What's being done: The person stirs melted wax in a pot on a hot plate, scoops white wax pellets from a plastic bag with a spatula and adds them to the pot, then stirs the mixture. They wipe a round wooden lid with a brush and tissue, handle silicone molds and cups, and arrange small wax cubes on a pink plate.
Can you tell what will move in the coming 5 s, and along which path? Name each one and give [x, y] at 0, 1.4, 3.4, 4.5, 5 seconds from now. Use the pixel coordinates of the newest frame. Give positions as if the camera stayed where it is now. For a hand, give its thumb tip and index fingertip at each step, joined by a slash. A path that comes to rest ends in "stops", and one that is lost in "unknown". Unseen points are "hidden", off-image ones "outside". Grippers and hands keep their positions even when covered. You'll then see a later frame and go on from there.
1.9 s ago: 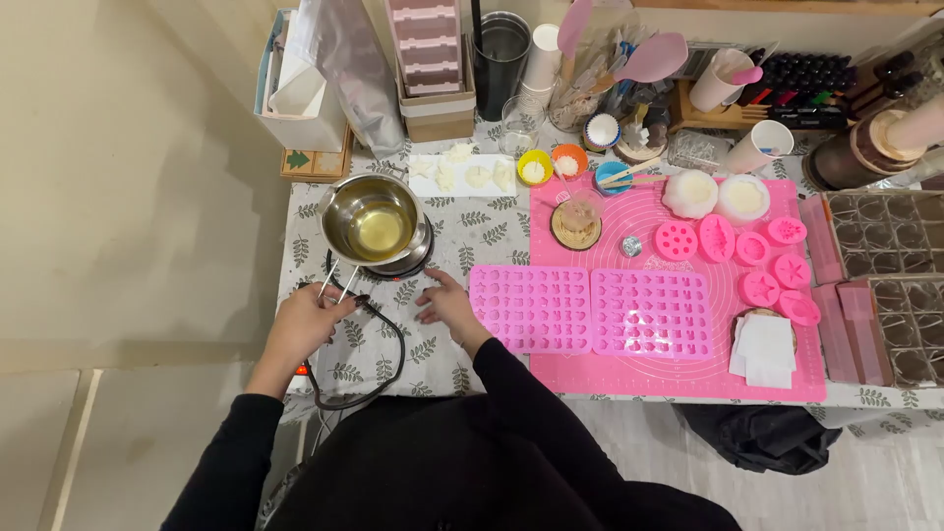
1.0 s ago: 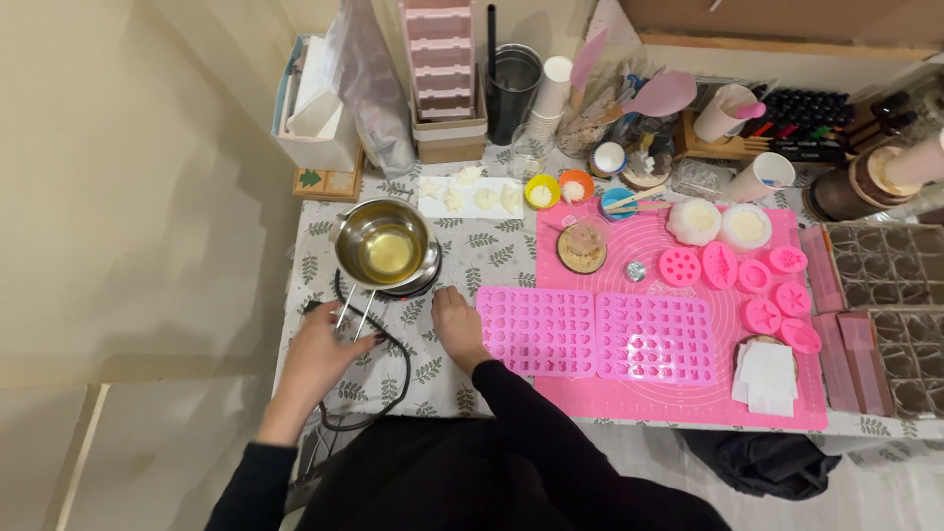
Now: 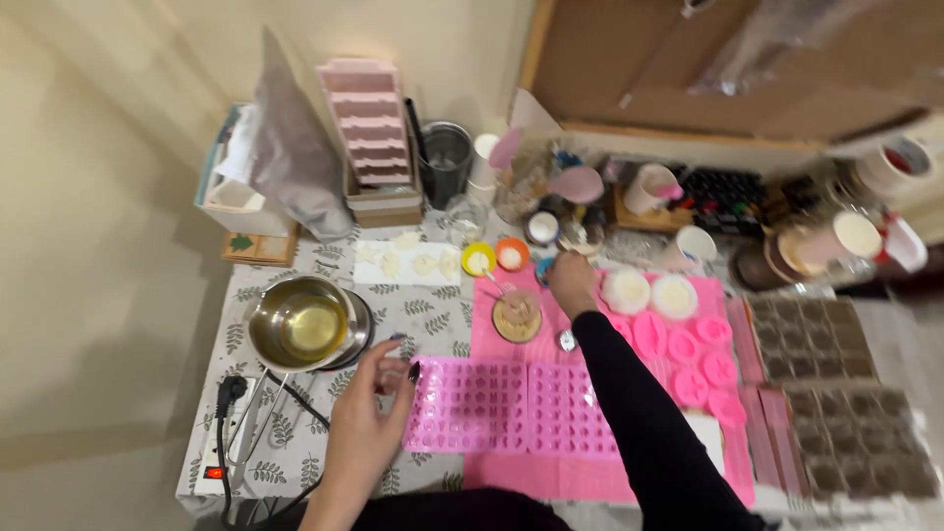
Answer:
silver and pink plastic bag of wax pellets: [299, 148] [285, 136] [276, 507] [272, 509] [324, 478]
pink rectangular silicone mold with heart shapes: [569, 409] [569, 409] [569, 409] [604, 418] [609, 411]
left hand: [410, 384]/[397, 342] [234, 106]/[236, 110] outside outside outside/[255, 521]
right hand: [554, 268]/[557, 266] [562, 275]/[569, 277] [684, 463]/[696, 456] [522, 405]/[528, 396] [531, 384]/[531, 388]

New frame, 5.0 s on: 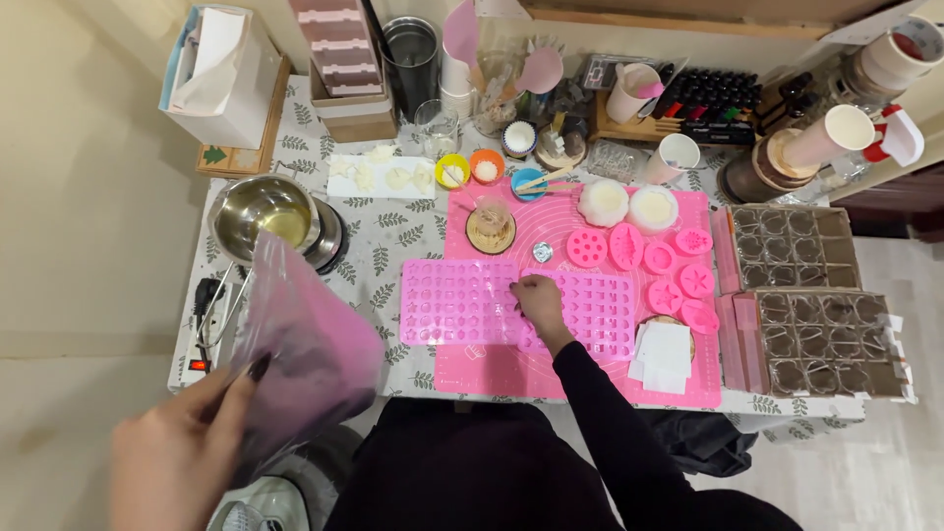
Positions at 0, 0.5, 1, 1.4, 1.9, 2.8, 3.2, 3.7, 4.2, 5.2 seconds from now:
silver and pink plastic bag of wax pellets: [302, 347] [333, 331] [343, 297] [318, 292] [310, 297] [297, 341] [302, 351] [300, 351] [295, 341] [324, 345]
pink rectangular silicone mold with heart shapes: [587, 311] [590, 311] [551, 310] stops
left hand: [243, 388]/[233, 369] [290, 357]/[281, 344] [320, 365]/[326, 310] [303, 349]/[306, 303] [298, 318]/[305, 275] [278, 288]/[304, 329] [286, 300]/[310, 323] [297, 302]/[318, 278] [271, 307]/[265, 310] [312, 303]/[331, 307]
right hand: [512, 286]/[513, 292] [519, 287]/[526, 274] [340, 329]/[338, 330] [326, 310]/[324, 315] [309, 294]/[312, 303] [305, 297]/[310, 308] [302, 292]/[323, 309] [314, 297]/[310, 307] [317, 300]/[319, 321] [337, 278]/[336, 303]

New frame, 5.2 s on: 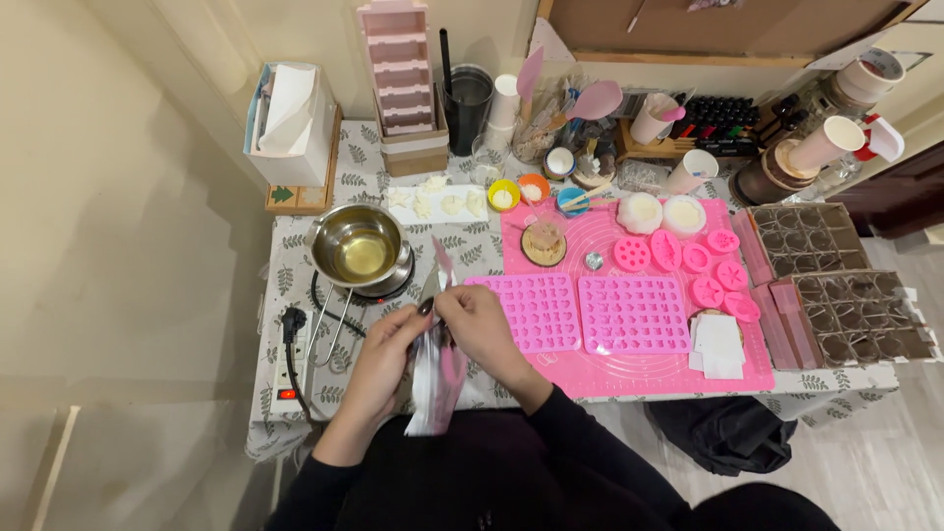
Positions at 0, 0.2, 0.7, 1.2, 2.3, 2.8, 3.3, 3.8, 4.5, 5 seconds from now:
silver and pink plastic bag of wax pellets: [435, 361] [433, 334] [424, 332] [415, 329] [399, 312] [399, 312] [399, 312] [431, 334] [435, 337] [450, 340]
pink silicone spoon spatula with wooden handle: [580, 111] [580, 111] [580, 111] [580, 111] [511, 280] [508, 325] [475, 290] [524, 293] [448, 295] [458, 303]
left hand: [425, 322]/[440, 325] [388, 315]/[395, 328] [355, 328]/[358, 290] [380, 330]/[370, 306] [500, 293]/[506, 283] [486, 300]/[497, 306] [416, 282]/[450, 296] [413, 328]/[388, 298] [383, 338]/[421, 320] [387, 338]/[420, 315]
right hand: [442, 298]/[441, 322] [479, 297]/[490, 315] [497, 293]/[498, 259] [570, 192]/[571, 182] [451, 199]/[452, 235] [504, 272]/[493, 281] [589, 309]/[515, 292] [511, 275]/[510, 283] [453, 287]/[456, 282] [467, 280]/[467, 279]

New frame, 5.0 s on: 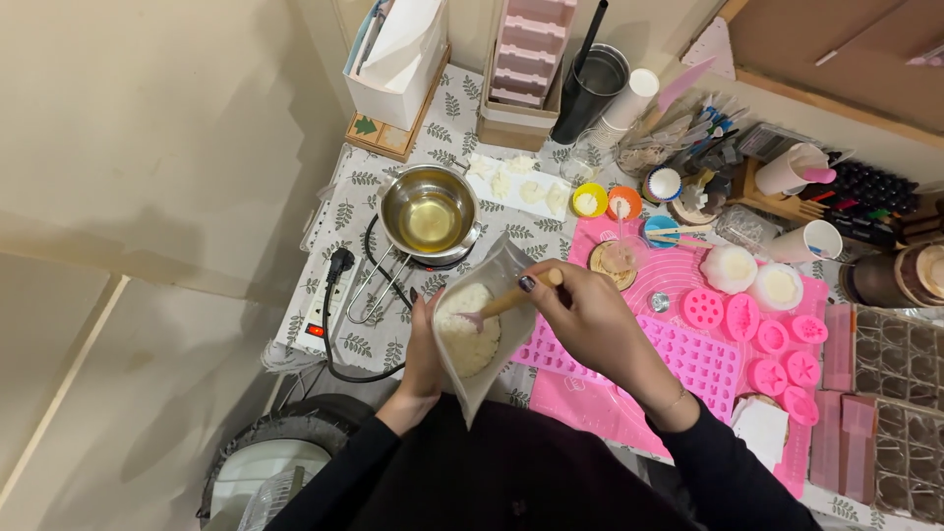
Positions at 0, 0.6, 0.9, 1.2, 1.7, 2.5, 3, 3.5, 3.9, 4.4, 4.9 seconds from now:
silver and pink plastic bag of wax pellets: [478, 327] [472, 334] [475, 339] [476, 337] [486, 306] [489, 308] [476, 318] [465, 331] stops
pink silicone spoon spatula with wooden handle: [504, 301] [483, 296] [479, 309] [486, 311] [545, 276] [583, 253] [575, 235] [585, 184] [553, 156] [537, 152] [601, 246]
left hand: [417, 302]/[457, 290] [421, 309]/[463, 301] [424, 310]/[466, 301] [422, 308]/[466, 298] [417, 310]/[436, 278] [427, 322]/[441, 282] [410, 324]/[427, 274] [380, 296]/[407, 249] [330, 289]/[330, 245] [325, 294]/[320, 249] [381, 314]/[395, 277]
right hand: [527, 285]/[526, 283] [475, 294]/[482, 291] [478, 289]/[488, 297] [498, 282]/[504, 291] [644, 211]/[634, 219] [729, 156]/[712, 171] [711, 130]/[691, 144] [722, 82]/[710, 96] [673, 82]/[666, 95] [633, 95]/[631, 102] [821, 122]/[770, 145]

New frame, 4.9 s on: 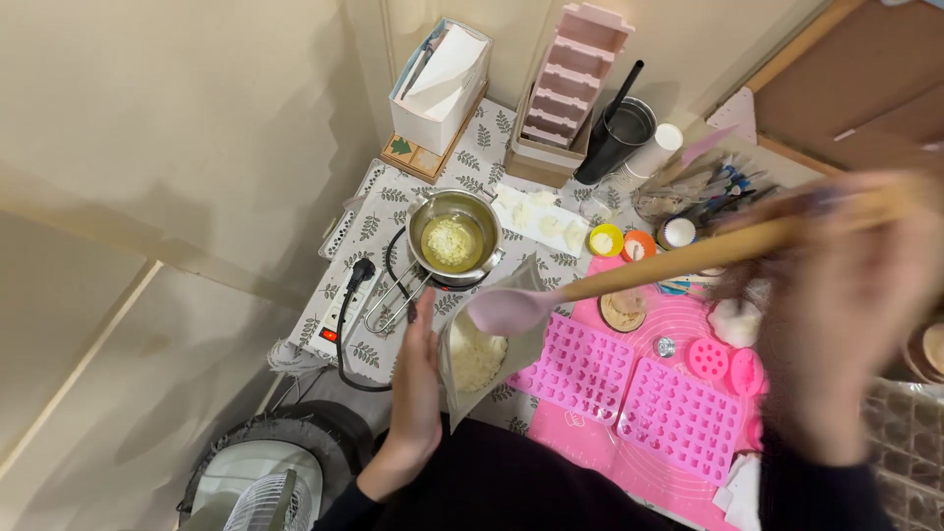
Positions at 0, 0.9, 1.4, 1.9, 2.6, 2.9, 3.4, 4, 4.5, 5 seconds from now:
silver and pink plastic bag of wax pellets: [487, 347] [491, 331] [501, 322] [495, 327] [491, 341] [491, 341] [491, 341] [491, 341] [491, 341] [484, 331]
pink silicone spoon spatula with wooden handle: [627, 277] [518, 320] [573, 292] [593, 258] [598, 253] [609, 212] [567, 189] [638, 170] [573, 275] [499, 323]
left hand: [412, 320]/[425, 288] [444, 325]/[474, 310] [447, 322]/[467, 301] [427, 323]/[452, 277] [420, 275]/[446, 230] [399, 273]/[417, 232] [365, 282]/[367, 245] [361, 288]/[363, 250] [392, 306]/[405, 266] [429, 331]/[478, 322]
right hand: [842, 185]/[796, 200] [553, 279]/[548, 281] [688, 197]/[667, 217] [734, 161]/[714, 177] [732, 156]/[711, 171] [749, 122]/[733, 139] [673, 136]/[657, 146] [843, 111]/[804, 133] [639, 237]/[637, 247] [507, 307]/[509, 304]

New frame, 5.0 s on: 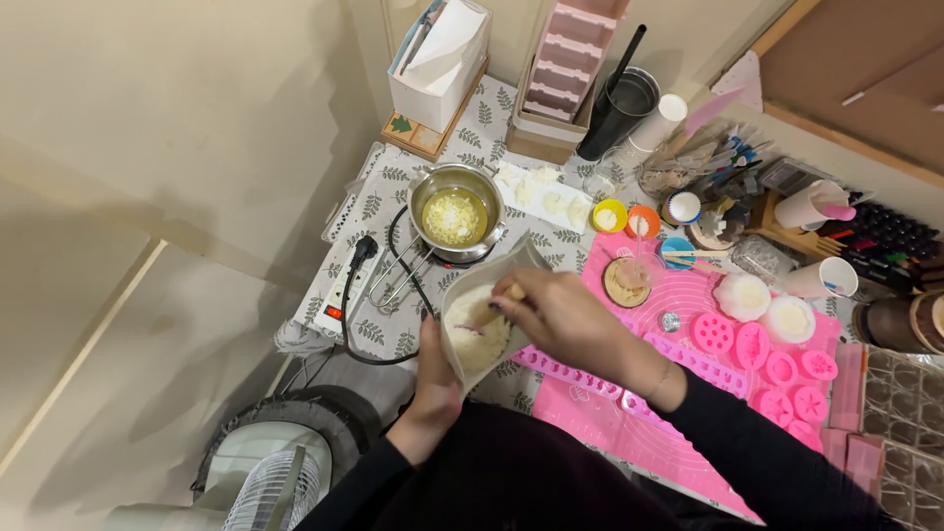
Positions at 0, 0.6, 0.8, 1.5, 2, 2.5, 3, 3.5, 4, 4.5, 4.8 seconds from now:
pink silicone spoon spatula with wooden handle: [496, 307] [532, 296] [551, 273] [593, 232] [604, 177] [550, 160] [650, 191] [500, 286] [492, 310] [521, 284] [551, 245]
left hand: [429, 318]/[478, 310] [432, 321]/[475, 309] [423, 324]/[448, 305] [402, 294]/[425, 249] [365, 236]/[383, 197] [354, 268]/[306, 237] [385, 302]/[415, 278] [419, 345]/[449, 350] [430, 335]/[472, 345] [429, 332]/[472, 338] [425, 343]/[423, 318]
right hand: [503, 290]/[506, 288] [585, 234]/[574, 246] [648, 180]/[626, 197] [715, 123]/[691, 142] [744, 77]/[720, 96] [622, 123]/[614, 130] outside/[913, 127] [500, 292]/[498, 275] [518, 299]/[514, 294] [570, 223]/[560, 236] [648, 151]/[631, 171]

